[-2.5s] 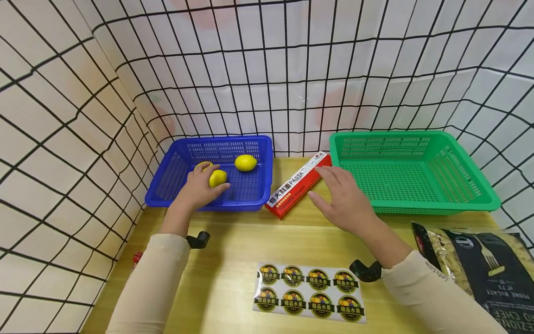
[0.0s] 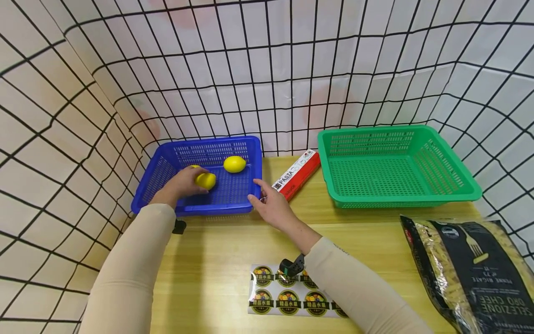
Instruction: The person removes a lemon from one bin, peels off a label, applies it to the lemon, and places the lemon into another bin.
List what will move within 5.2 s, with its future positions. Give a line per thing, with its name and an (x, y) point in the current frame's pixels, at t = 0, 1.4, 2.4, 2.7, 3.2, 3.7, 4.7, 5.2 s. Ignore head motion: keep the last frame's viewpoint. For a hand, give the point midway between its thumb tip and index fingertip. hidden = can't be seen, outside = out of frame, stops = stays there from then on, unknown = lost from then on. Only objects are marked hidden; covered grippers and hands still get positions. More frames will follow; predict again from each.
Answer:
yellow lemon: (205, 181) (203, 168) (252, 211) (279, 234) (298, 234) stops
round black and gold label: (337, 279) (337, 279) (337, 279) (337, 279) (337, 279) (331, 274) (316, 271) (316, 271)
white sheet of round labels: (302, 291) (302, 291) (302, 291) (302, 291) (302, 291) (298, 289) (285, 283) (284, 283)
left hand: (212, 182) (211, 168) (262, 214) (287, 232) (307, 232) (307, 229) (308, 277) (308, 276)
right hand: (255, 188) (270, 186) (318, 251) (329, 261) (336, 272) (328, 272) (315, 266) (319, 264)

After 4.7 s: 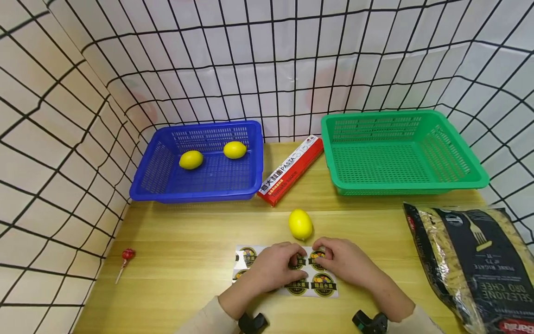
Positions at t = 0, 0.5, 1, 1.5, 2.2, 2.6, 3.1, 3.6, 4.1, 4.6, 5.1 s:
round black and gold label: (318, 260) (318, 260) (318, 249) (309, 240) (300, 219) (298, 212) (301, 216) stops
left hand: (310, 265) (310, 264) (310, 265) (307, 253) (296, 220) (293, 212) (294, 214) stops
right hand: (316, 255) (320, 252) (326, 245) (321, 241) (312, 222) (310, 209) (312, 211) stops

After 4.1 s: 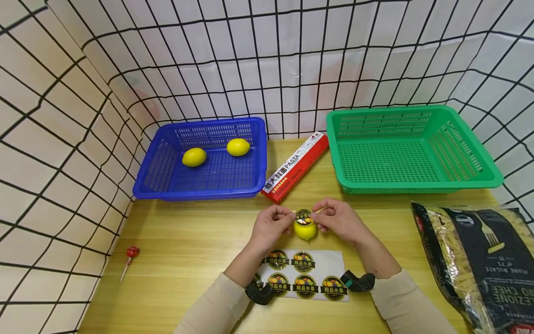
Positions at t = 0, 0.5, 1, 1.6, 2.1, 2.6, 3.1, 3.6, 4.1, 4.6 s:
round black and gold label: (304, 217) (302, 216) (304, 215) (308, 216) (311, 218) (313, 225) (310, 228) (312, 224) (310, 224) (304, 223)
left hand: (298, 215) (297, 215) (301, 215) (305, 214) (308, 215) (311, 217) (310, 219) (306, 213) stops
right hand: (314, 214) (314, 216) (314, 213) (309, 206) (314, 200) (310, 208) (312, 209) (316, 202) (311, 205) (308, 208)

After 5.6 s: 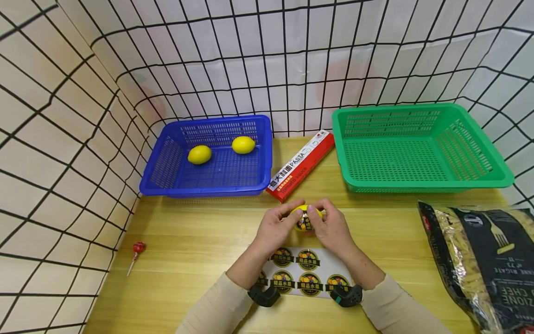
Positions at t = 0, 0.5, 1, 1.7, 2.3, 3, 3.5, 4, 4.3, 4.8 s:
yellow lemon: (306, 217) (305, 217) (306, 217) (306, 218) (305, 214) (305, 214) (303, 213) (303, 204) (307, 193) (324, 174)
round black and gold label: (306, 220) (310, 219) (310, 219) (309, 218) (305, 215) (305, 215) (304, 213) (304, 205) (309, 192) (327, 173)
left hand: (307, 206) (310, 210) (312, 217) (312, 217) (311, 214) (311, 213) (308, 212) (308, 204) (312, 193) (330, 174)
right hand: (312, 209) (314, 206) (315, 207) (320, 206) (321, 200) (387, 181) (416, 177) stops

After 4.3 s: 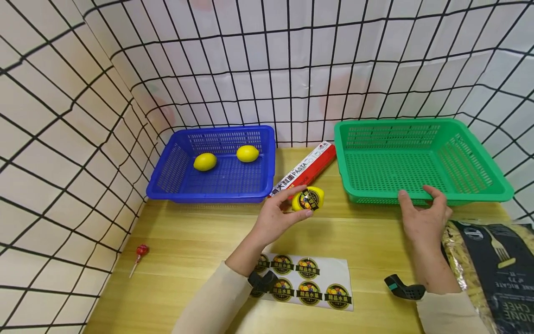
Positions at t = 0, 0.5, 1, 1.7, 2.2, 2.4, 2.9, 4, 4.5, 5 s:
yellow lemon: (308, 199) (325, 182) (349, 170) (369, 172) (377, 180) (377, 181) (376, 182) (368, 187) stops
round black and gold label: (310, 199) (328, 181) (356, 170) (375, 172) (380, 181) (381, 182) (382, 184) (372, 186) stops
left hand: (313, 200) (331, 182) (359, 171) (377, 174) (383, 182) (384, 183) (382, 185) (369, 178) (344, 196) (296, 170)
right hand: (416, 188) (416, 188) (417, 190) (416, 189) (417, 189) (418, 190) (417, 189) (416, 189) (403, 188) (339, 191)

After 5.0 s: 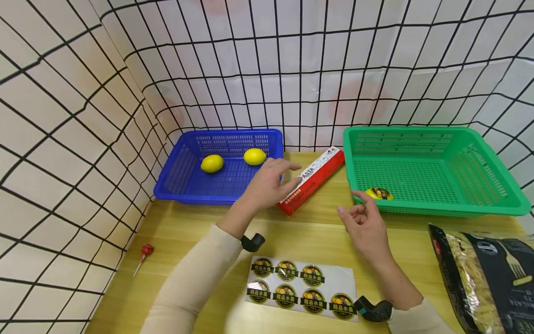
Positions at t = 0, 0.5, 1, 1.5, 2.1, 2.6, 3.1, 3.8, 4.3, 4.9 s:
yellow lemon: (255, 157) (255, 157) (255, 157) (255, 157) (256, 158) (256, 157) (257, 157) (258, 156) (262, 145) (269, 144)
left hand: (304, 174) (268, 145) (267, 142) (269, 140) (268, 152) (266, 156) (265, 158) (265, 157) (269, 146) (280, 143)
right hand: (348, 198) (297, 191) (275, 180) (269, 183) (268, 188) (269, 188) (268, 189) (268, 189) (273, 183) (299, 203)

